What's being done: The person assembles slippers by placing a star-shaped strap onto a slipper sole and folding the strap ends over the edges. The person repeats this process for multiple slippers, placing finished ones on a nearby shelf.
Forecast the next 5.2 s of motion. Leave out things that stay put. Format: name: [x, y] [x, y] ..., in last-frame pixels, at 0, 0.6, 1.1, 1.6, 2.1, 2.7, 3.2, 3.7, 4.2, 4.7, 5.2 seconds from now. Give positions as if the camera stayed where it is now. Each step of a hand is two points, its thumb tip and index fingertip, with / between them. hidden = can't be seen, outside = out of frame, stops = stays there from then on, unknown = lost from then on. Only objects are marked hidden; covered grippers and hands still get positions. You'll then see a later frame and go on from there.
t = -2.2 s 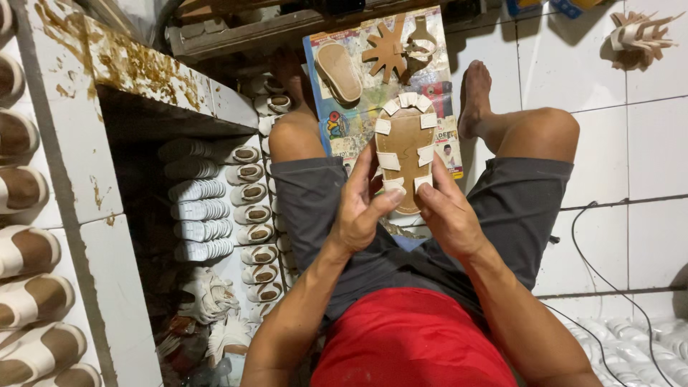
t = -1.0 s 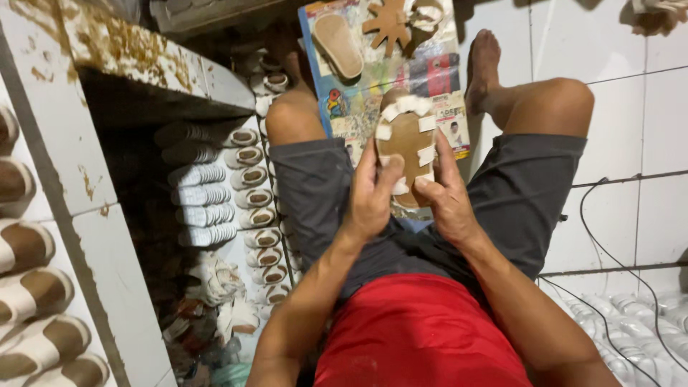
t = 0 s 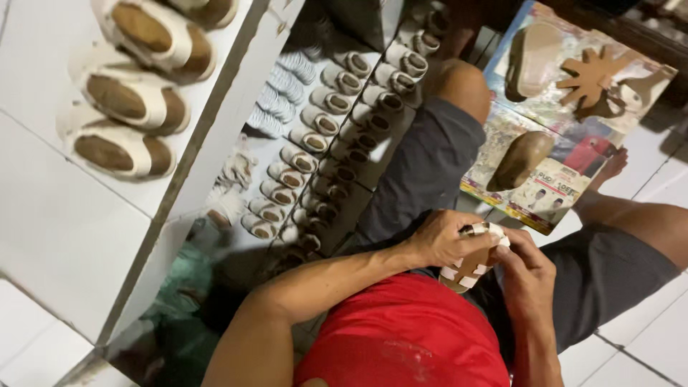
assembled white-strapped sandal on a last: [473, 258] [414, 231] [88, 204] hidden hidden hidden hidden hidden hidden hidden hidden
tan sole with cream edge: [534, 61] [534, 61] [534, 61] [534, 61] [532, 51] [528, 57] [533, 58] [570, 82] stops
tan sole with cream edge: hidden hidden hidden hidden hidden hidden hidden [538, 12] [524, 43] outside outside
left hand: [493, 240]/[487, 235] [411, 217]/[442, 191] unknown
right hand: [502, 251]/[496, 235] [508, 201]/[506, 178] [491, 187]/[488, 180] [491, 188]/[492, 179] [509, 191]/[537, 176] [504, 191]/[529, 176] [498, 190]/[525, 174] [499, 189]/[527, 173] [543, 131]/[572, 119] [587, 48]/outside [581, 53]/[646, 5]

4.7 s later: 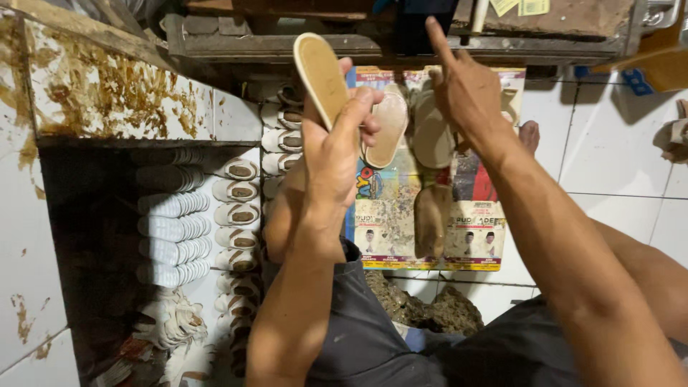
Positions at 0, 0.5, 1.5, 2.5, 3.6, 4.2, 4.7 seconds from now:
brown wooden shoe last: [432, 223] [432, 223] [432, 223] [432, 223] [430, 262] [483, 338] [472, 337]
tan sole with cream edge: [430, 129] [430, 129] [421, 130] hidden [392, 136] stops
tan sole with cream edge: [325, 86] [325, 92] [375, 115] [391, 125] [401, 272] [468, 308] [464, 306]
left hand: [361, 94]/[346, 61] [345, 78]/[354, 54] [358, 108]/[373, 108] [373, 110]/[383, 110] [413, 295]/[383, 244] outside/[445, 274] outside/[434, 273]
right hand: [433, 78]/[434, 19] [428, 91]/[457, 34] [418, 153]/[429, 144] [389, 148]/[397, 130] [433, 293]/[460, 250] [475, 343]/[513, 321] [469, 347]/[506, 326]

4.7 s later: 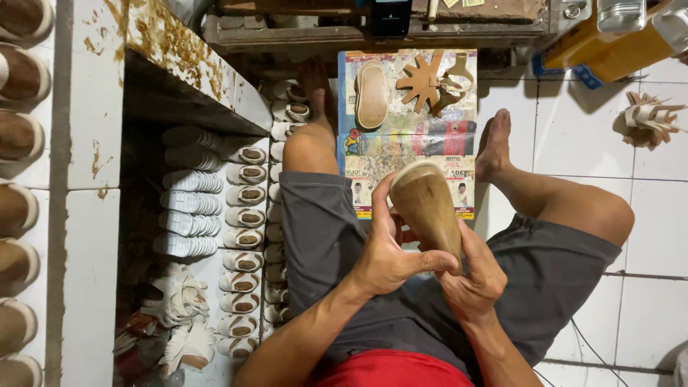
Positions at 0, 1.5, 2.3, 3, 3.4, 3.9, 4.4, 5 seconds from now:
brown wooden shoe last: [427, 213] [349, 91] [362, 105] [401, 172] [432, 204] [432, 215] [365, 185] [393, 195]
star-shaped white strap with tan backing: [426, 83] [426, 83] [426, 83] [426, 83] [426, 83] [426, 83] [499, 219] [409, 197]
left hand: [446, 264]/[400, 175] [348, 98]/[325, 71] [358, 116]/[339, 80] [417, 218]/[376, 135] [457, 274]/[408, 156] [453, 272]/[402, 163] [379, 205]/[348, 145] [412, 217]/[383, 164]
right hand: [435, 249]/[460, 218] outside/[572, 386] outside [430, 224]/[457, 183] [442, 237]/[474, 214] [438, 252]/[465, 221] [503, 220]/[527, 225] [422, 269]/[441, 261]

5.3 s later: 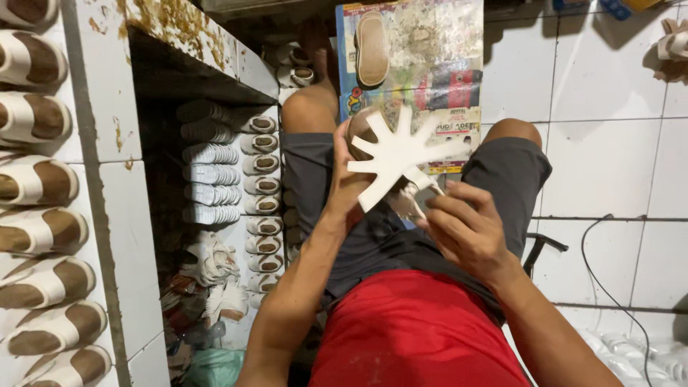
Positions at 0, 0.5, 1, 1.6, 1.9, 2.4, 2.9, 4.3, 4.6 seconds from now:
brown wooden shoe last: [385, 156] [397, 179] [406, 176] [409, 200] [414, 232] [413, 269] [407, 281] [409, 297] [409, 298]
star-shaped white strap with tan backing: [398, 156] [393, 159] [400, 143] [417, 179] [420, 216] [413, 252] [405, 263] stops
left hand: [387, 161]/[358, 115] [397, 188]/[404, 177] [419, 194]/[418, 164] [425, 228]/[408, 158] [423, 274]/[411, 191] [419, 316]/[416, 241] [415, 332]/[410, 246] [402, 291]/[397, 257] [408, 303]/[399, 261]
right hand: [419, 215]/[429, 209] [415, 206]/[424, 195] [406, 202]/[432, 191] [444, 211]/[478, 187] [437, 228]/[455, 198] [422, 266]/[420, 253] [415, 279]/[430, 243] [418, 286]/[404, 253] [419, 290]/[408, 260]

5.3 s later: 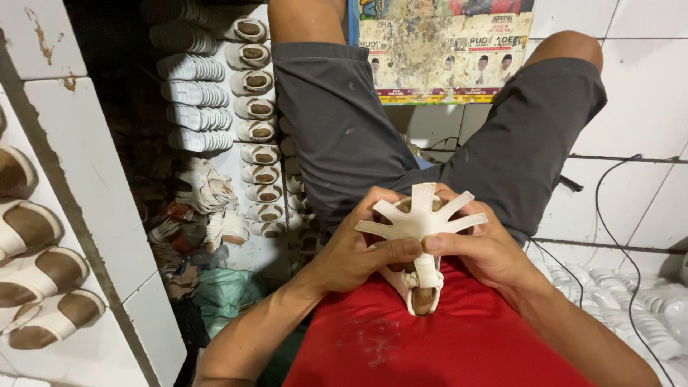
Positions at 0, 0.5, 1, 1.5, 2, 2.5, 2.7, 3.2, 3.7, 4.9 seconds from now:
brown wooden shoe last: [419, 254] [419, 256] [421, 260] [410, 256] [382, 260] [380, 265] [376, 269] [384, 281] [424, 256] [418, 217]
star-shaped white strap with tan backing: [419, 228] [418, 228] [421, 235] [406, 233] [373, 244] [369, 249] [363, 253] [381, 293] [425, 232] [428, 189]
tan sole with cream edge: hidden hidden hidden hidden [379, 240] [377, 245] [373, 248] [382, 258] hidden hidden
left hand: [414, 248]/[410, 213] [413, 248]/[409, 212] [413, 256]/[409, 217] [397, 255]/[391, 210] [366, 260]/[355, 215] [357, 266]/[348, 220] [354, 270]/[343, 221] [373, 303]/[376, 237] [416, 254]/[420, 209] [386, 192]/[400, 185]
right hand: [431, 243]/[414, 202] [432, 244]/[410, 204] [433, 253]/[413, 207] [427, 247]/[414, 199] [413, 236]/[408, 238] [409, 240]/[400, 245] [405, 242]/[397, 246] [401, 271]/[349, 221] [435, 251]/[425, 209] [438, 205]/[433, 166]

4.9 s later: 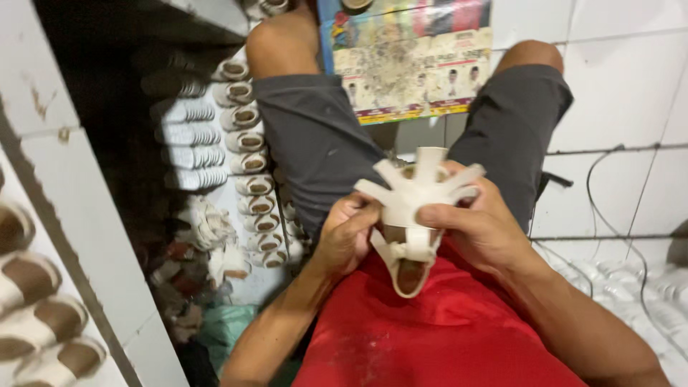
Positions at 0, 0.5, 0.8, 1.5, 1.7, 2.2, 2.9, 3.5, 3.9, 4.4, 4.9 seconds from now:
brown wooden shoe last: [410, 228] [408, 223] [441, 252] [463, 282] [424, 267] [416, 273] [421, 281] [417, 281] [425, 284] [427, 311] [393, 274]
star-shaped white strap with tan backing: [416, 199] [410, 195] [451, 229] [465, 296] [428, 248] [425, 256] [430, 268] [429, 267] [437, 292] [441, 325] [391, 263]
tan sole with cream edge: hidden hidden hidden [464, 258] hidden hidden hidden hidden [422, 266] [423, 302] [385, 252]
left hand: [376, 207]/[390, 199] [373, 200]/[384, 187] [400, 227]/[407, 229] [430, 265]/[473, 181] [402, 254]/[404, 176] [424, 261]/[417, 226] [429, 280]/[423, 238] [426, 277]/[421, 236] [437, 306]/[425, 254] [432, 335]/[423, 290] [380, 265]/[372, 226]
right hand: [426, 213]/[417, 176] [419, 210]/[412, 177] [471, 235]/[446, 199] [492, 293]/[462, 238] [444, 271]/[435, 199] [452, 231]/[444, 213] [436, 222]/[432, 229] [458, 244]/[441, 222] [471, 276]/[454, 257] [463, 322]/[454, 297] [432, 243]/[416, 220]

